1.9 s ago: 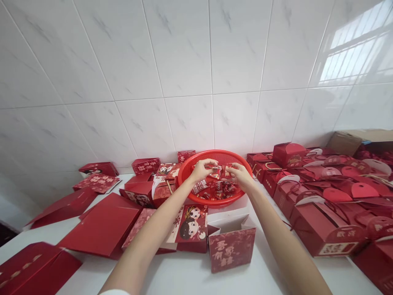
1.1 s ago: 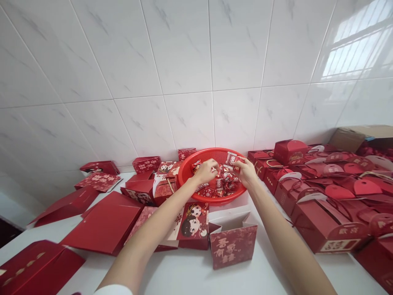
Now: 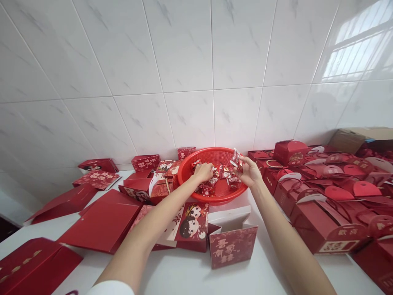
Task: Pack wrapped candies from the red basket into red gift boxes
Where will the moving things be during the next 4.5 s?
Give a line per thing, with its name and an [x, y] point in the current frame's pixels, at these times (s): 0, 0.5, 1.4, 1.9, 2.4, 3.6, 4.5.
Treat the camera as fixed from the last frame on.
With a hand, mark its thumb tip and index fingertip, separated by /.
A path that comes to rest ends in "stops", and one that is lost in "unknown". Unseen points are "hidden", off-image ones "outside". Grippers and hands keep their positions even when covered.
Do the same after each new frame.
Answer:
bunch of red wrapped candies: [236, 161] [235, 161] [228, 162] [230, 160] [232, 159] [251, 157] [247, 162]
red and gold wrapped candy: hidden hidden hidden hidden [216, 178] [214, 187] [229, 210]
left hand: [210, 171]/[212, 170] [215, 186]/[217, 181] [222, 162]/[222, 159] [221, 180]/[224, 178] [216, 189]/[218, 184] [214, 187]/[222, 193] [224, 204]/[232, 199]
right hand: [236, 157]/[237, 156] [234, 157]/[235, 156] [226, 163]/[229, 160] unknown

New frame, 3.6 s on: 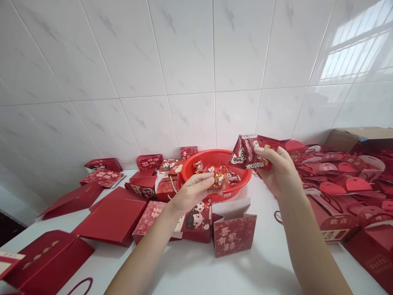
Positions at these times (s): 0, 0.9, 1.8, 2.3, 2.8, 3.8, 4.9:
red floral gift box with gold characters: [235, 232] [235, 232] [235, 232] [235, 232] [235, 232] [233, 231] [232, 220]
bunch of red wrapped candies: [251, 152] [247, 157] [246, 157] [247, 157] [247, 157] [231, 201] hidden
red and gold wrapped candy: [218, 180] [231, 201] [231, 208] [230, 208] hidden hidden hidden
left hand: [218, 180]/[225, 186] [226, 195]/[234, 191] [228, 198]/[235, 201] [226, 198]/[234, 202] [229, 197]/[233, 201] [228, 222]/[228, 205] [217, 201]/[232, 189]
right hand: [254, 148]/[254, 149] [244, 154]/[244, 154] [242, 156]/[242, 155] [242, 157]/[242, 155] [243, 156]/[243, 156] [231, 195]/[226, 195] [239, 190]/[230, 176]

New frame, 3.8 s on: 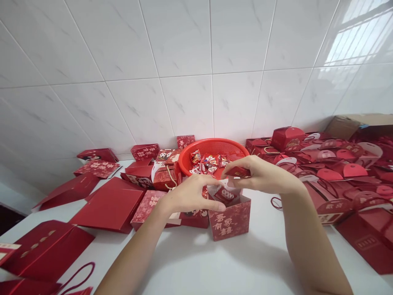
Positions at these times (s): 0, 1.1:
red floral gift box with gold characters: [230, 217] [229, 207]
left hand: [226, 209]/[225, 192] [214, 189]/[230, 177]
right hand: [229, 183]/[223, 183] [237, 177]/[228, 164]

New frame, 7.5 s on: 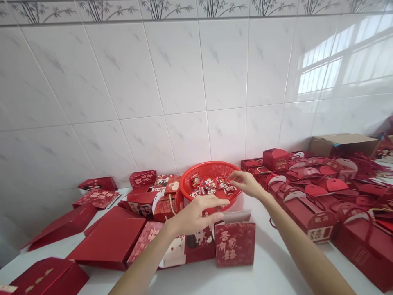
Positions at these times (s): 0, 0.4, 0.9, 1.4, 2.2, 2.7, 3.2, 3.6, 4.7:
bunch of red wrapped candies: hidden hidden hidden hidden [206, 188] [206, 184] [211, 187] [215, 187] [215, 186]
left hand: [221, 211]/[230, 202] [204, 192]/[207, 186] [212, 204]/[209, 179] [208, 191]/[213, 183] [205, 181]/[206, 182] [205, 177]/[203, 179] [213, 180]/[209, 182] stops
right hand: [231, 181]/[228, 181] [225, 198]/[223, 191] [222, 203]/[225, 189] [220, 201]/[223, 188] [216, 201]/[214, 184] [215, 199]/[215, 186] [211, 191]/[216, 187] [220, 184]/[219, 187] [215, 185]/[217, 185]

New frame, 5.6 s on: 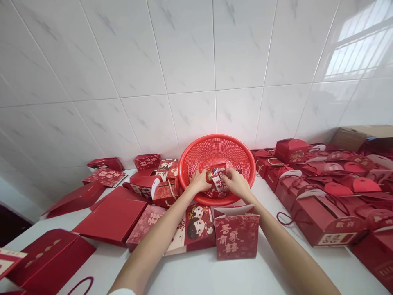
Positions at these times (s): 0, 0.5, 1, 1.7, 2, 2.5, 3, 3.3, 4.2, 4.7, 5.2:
bunch of red wrapped candies: [218, 176] [220, 177] [219, 176] [219, 176] [219, 175] [222, 173] [221, 172] [223, 172] [226, 171] stops
left hand: [210, 187]/[207, 174] [213, 182]/[211, 180] [218, 177]/[215, 174] [212, 186]/[209, 189] [215, 190]/[211, 193] [219, 195]/[222, 183] [224, 192]/[221, 184] [220, 182]/[217, 181] [210, 167]/[211, 171] [223, 188]/[226, 183] [216, 174]/[218, 174]
right hand: [224, 176]/[224, 176] [223, 175]/[223, 176] [223, 177]/[222, 175] [223, 178]/[222, 175] [223, 177]/[222, 175] [223, 177]/[222, 175] [224, 176]/[223, 174] [227, 172]/[227, 172] [228, 168]/[226, 166] [230, 167]/[229, 167] [227, 166]/[225, 165]

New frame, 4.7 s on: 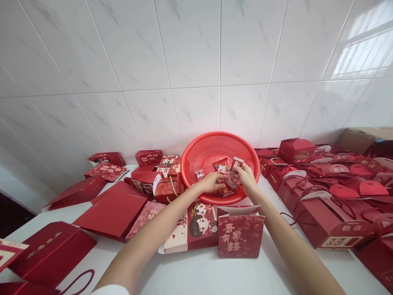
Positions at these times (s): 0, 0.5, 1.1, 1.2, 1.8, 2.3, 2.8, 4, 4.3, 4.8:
red floral gift box with gold characters: [241, 234] [241, 234] [241, 234] [241, 234] [241, 234] [241, 234] [241, 234] [241, 234] [243, 233] [240, 222]
bunch of red wrapped candies: [230, 171] [229, 170] [229, 171] [230, 171] [228, 170] [227, 171] [228, 170] [242, 157] [264, 155] [267, 160]
left hand: [225, 186]/[228, 181] [218, 172]/[221, 172] [220, 194]/[232, 188] [220, 196]/[229, 192] [223, 173]/[216, 168] [217, 183]/[220, 183] [217, 192]/[218, 193] [226, 162]/[223, 162] [241, 210]/[245, 213] [236, 196]/[239, 198]
right hand: [233, 165]/[232, 165] [230, 164]/[228, 164] [234, 163]/[237, 164] [234, 163]/[237, 164] [228, 167]/[229, 164] [229, 167]/[230, 164] [236, 163]/[239, 163] [248, 155]/[246, 151] [275, 155]/[270, 147] [277, 160]/[272, 152]

